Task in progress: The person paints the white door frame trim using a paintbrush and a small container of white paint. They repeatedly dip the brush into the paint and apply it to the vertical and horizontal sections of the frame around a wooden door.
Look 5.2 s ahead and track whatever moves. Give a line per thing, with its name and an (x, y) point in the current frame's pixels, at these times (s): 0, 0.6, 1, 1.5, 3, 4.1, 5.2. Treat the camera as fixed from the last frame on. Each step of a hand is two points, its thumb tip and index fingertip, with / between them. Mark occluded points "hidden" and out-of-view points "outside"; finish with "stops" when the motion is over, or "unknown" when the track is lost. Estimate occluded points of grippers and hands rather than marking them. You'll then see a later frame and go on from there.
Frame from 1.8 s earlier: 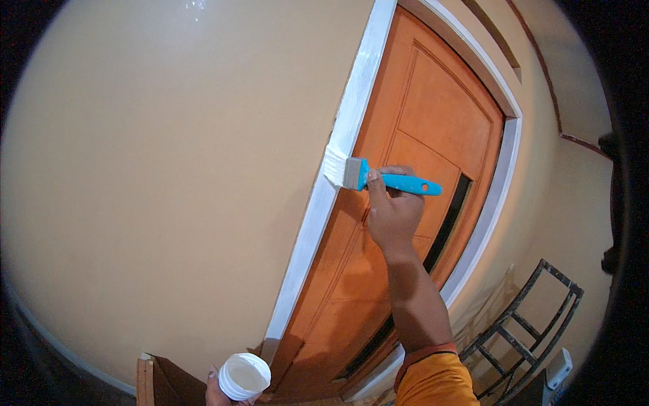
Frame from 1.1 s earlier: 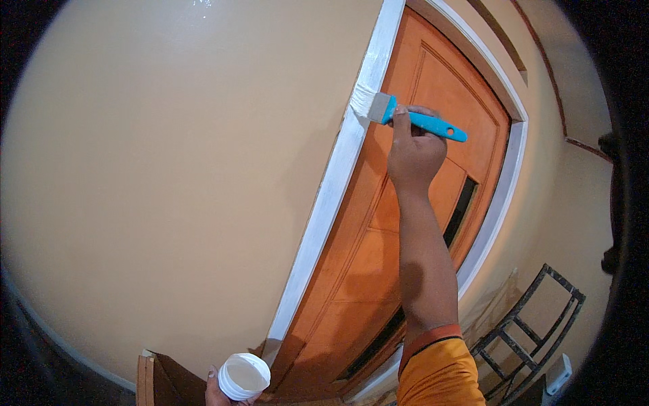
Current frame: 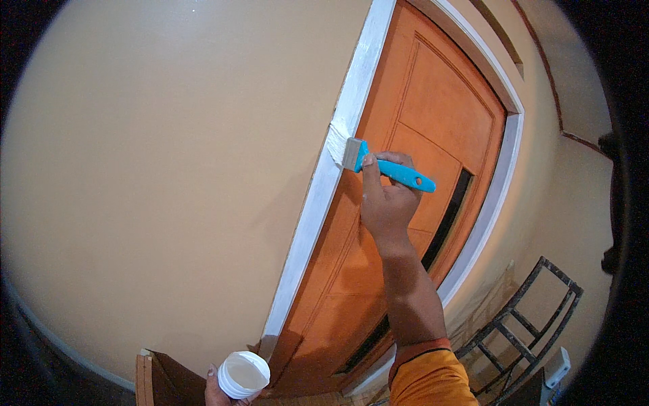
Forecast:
paintbrush with blue handle: (372, 162) (345, 259) (302, 334) (270, 380) (251, 364) (268, 355) (297, 334)
small white paint container: (244, 375) (249, 369) (252, 370) (252, 383) (245, 374) (248, 366) (253, 357)
left hand: (211, 369)/(241, 365) (214, 362)/(245, 355) (209, 362)/(241, 351) (205, 367)/(236, 352) (207, 365)/(232, 354) (210, 360)/(240, 350) (214, 351)/(245, 341)
right hand: (369, 156)/(373, 161) (360, 252)/(362, 247) (315, 333)/(318, 320) (280, 389)/(269, 378) (251, 371)/(248, 360) (272, 362)/(269, 353) (308, 330)/(306, 324)

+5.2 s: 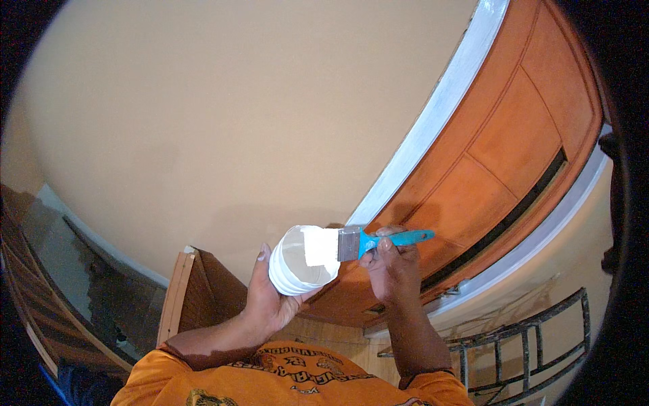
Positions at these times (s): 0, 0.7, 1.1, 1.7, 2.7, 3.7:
paintbrush with blue handle: (367, 243) (357, 281) (367, 265) (370, 262) (527, 63) (513, 69)
small white paint container: (302, 261) (298, 278) (302, 274) (309, 269) (300, 271) (302, 273)
left hand: (259, 243)/(299, 239) (253, 256)/(299, 252) (260, 251)/(305, 248) (277, 250)/(313, 244) (268, 256)/(295, 254) (266, 259)/(300, 257)
right hand: (382, 241)/(380, 232) (363, 299)/(372, 288) (386, 267)/(388, 255) (383, 263)/(389, 251) (543, 73)/(538, 67) (522, 70)/(523, 73)

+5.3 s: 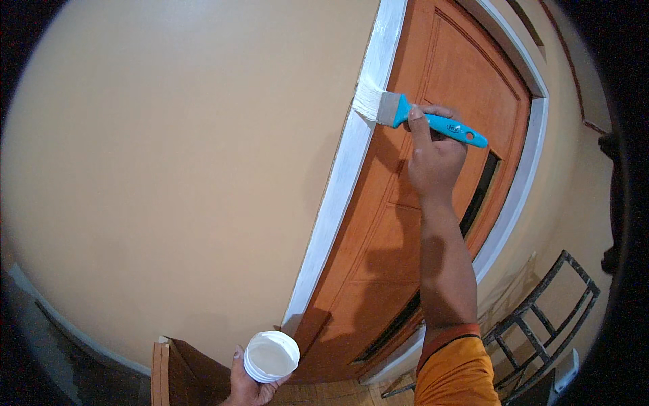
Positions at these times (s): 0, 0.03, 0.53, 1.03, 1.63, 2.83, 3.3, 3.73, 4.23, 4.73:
paintbrush with blue handle: (410, 114) (410, 115) (401, 126) (393, 144) (381, 165) (358, 213) (353, 226) (346, 237) (347, 241) (418, 175)
right hand: (414, 110)/(420, 110) (413, 111)/(419, 111) (403, 122)/(408, 124) (394, 141)/(399, 139) (382, 165)/(386, 164) (357, 214)/(363, 213) (352, 228)/(357, 228) (344, 240)/(349, 239) (342, 247)/(349, 243) (417, 183)/(422, 176)

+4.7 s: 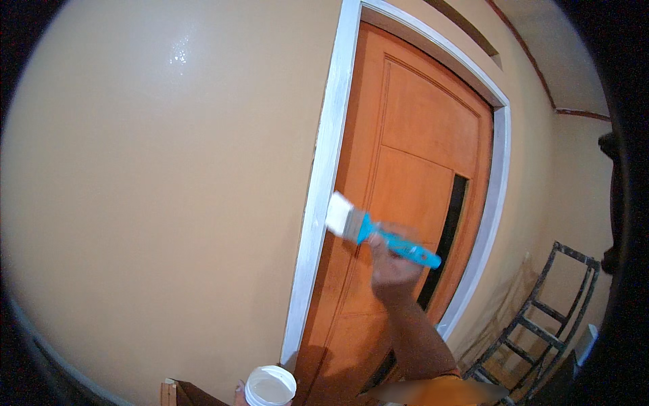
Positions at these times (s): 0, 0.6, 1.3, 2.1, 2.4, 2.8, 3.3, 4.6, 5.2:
paintbrush with blue handle: (375, 232) (385, 43) (361, 182) (355, 138) (354, 138) (369, 42) (355, 119) (364, 41) (367, 68)
small white paint container: (270, 388) (267, 378) (268, 378) (264, 374) (268, 370) (267, 373) (268, 369) (260, 356) (256, 351)
left hand: (240, 383)/(267, 377) (283, 396)/(263, 376) (238, 377)/(262, 368) (278, 393)/(265, 373) (258, 375)/(267, 365) (281, 392)/(266, 371) (242, 367)/(261, 361) (238, 359)/(252, 353) (268, 372)/(249, 350)
right hand: (375, 239)/(379, 232) (379, 35)/(383, 45) (355, 171)/(363, 182) (348, 133)/(355, 138) (351, 128)/(361, 141) (361, 35)/(370, 43) (348, 111)/(362, 125) (360, 32)/(370, 51) (362, 63)/(372, 75)

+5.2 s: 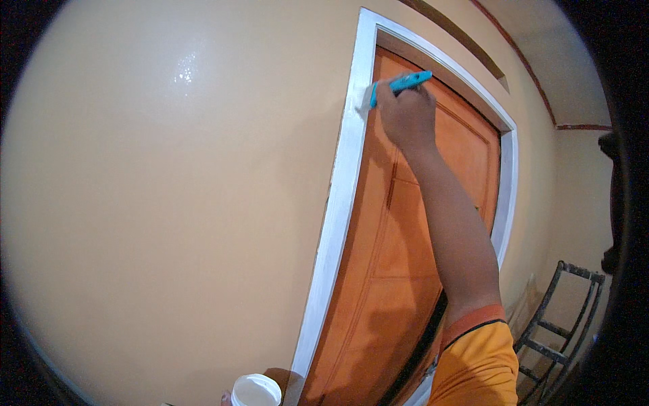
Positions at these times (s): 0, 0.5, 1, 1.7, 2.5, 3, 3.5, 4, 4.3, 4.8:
paintbrush with blue handle: (385, 89) (382, 88) (382, 42) (375, 144) (383, 151) (380, 168) (365, 242) (366, 346) outside (293, 403)
small white paint container: (256, 392) (256, 389) (259, 376) (256, 384) (260, 400) outside outside outside outside outside
left hand: outside/(248, 391) (231, 391)/(249, 386) (228, 382)/(253, 377) (227, 386)/(246, 380) (237, 401)/(254, 394) (243, 404)/(261, 399) outside outside/(266, 396) (231, 403)/(269, 393) (230, 404)/(265, 392)
right hand: (381, 84)/(391, 97) (376, 81)/(388, 98) (378, 35)/(387, 44) (367, 138)/(375, 151) (374, 149)/(381, 155) (375, 159)/(381, 172) (359, 244)/(364, 247) (378, 339)/(382, 330) outside/(316, 405) outside/(292, 403)

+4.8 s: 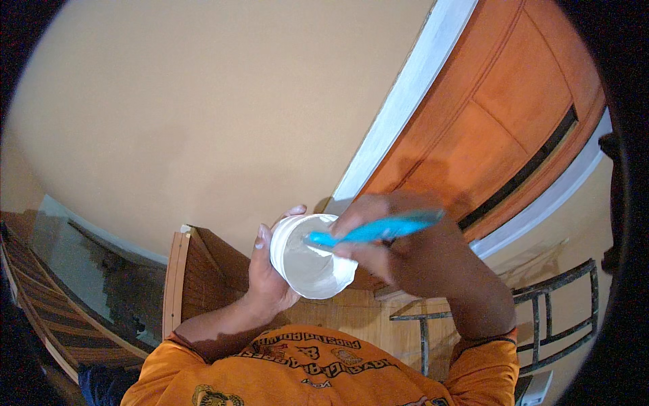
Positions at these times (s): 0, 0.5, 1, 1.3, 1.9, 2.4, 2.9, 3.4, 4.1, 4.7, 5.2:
paintbrush with blue handle: (345, 238) (378, 216) (391, 216) (365, 214) (510, 99) hidden (539, 13) hidden hidden (531, 35) hidden
small white paint container: (311, 256) (330, 234) (332, 231) (323, 234) (312, 228) (310, 229) (312, 230) (305, 211) (293, 207) (304, 205) (309, 213)
left hand: (254, 226)/(303, 211) (278, 215)/(325, 209) (284, 218)/(327, 210) (288, 218)/(327, 215) (270, 214)/(309, 212) (264, 218)/(302, 214) (280, 221)/(309, 214) (279, 222)/(297, 210) (260, 219)/(281, 204) (275, 211)/(291, 198) (284, 221)/(294, 205)
right hand: (343, 255)/(343, 236) (373, 234)/(379, 214) (390, 222)/(389, 213) (365, 211)/(364, 212) (520, 105)/(521, 112) unknown

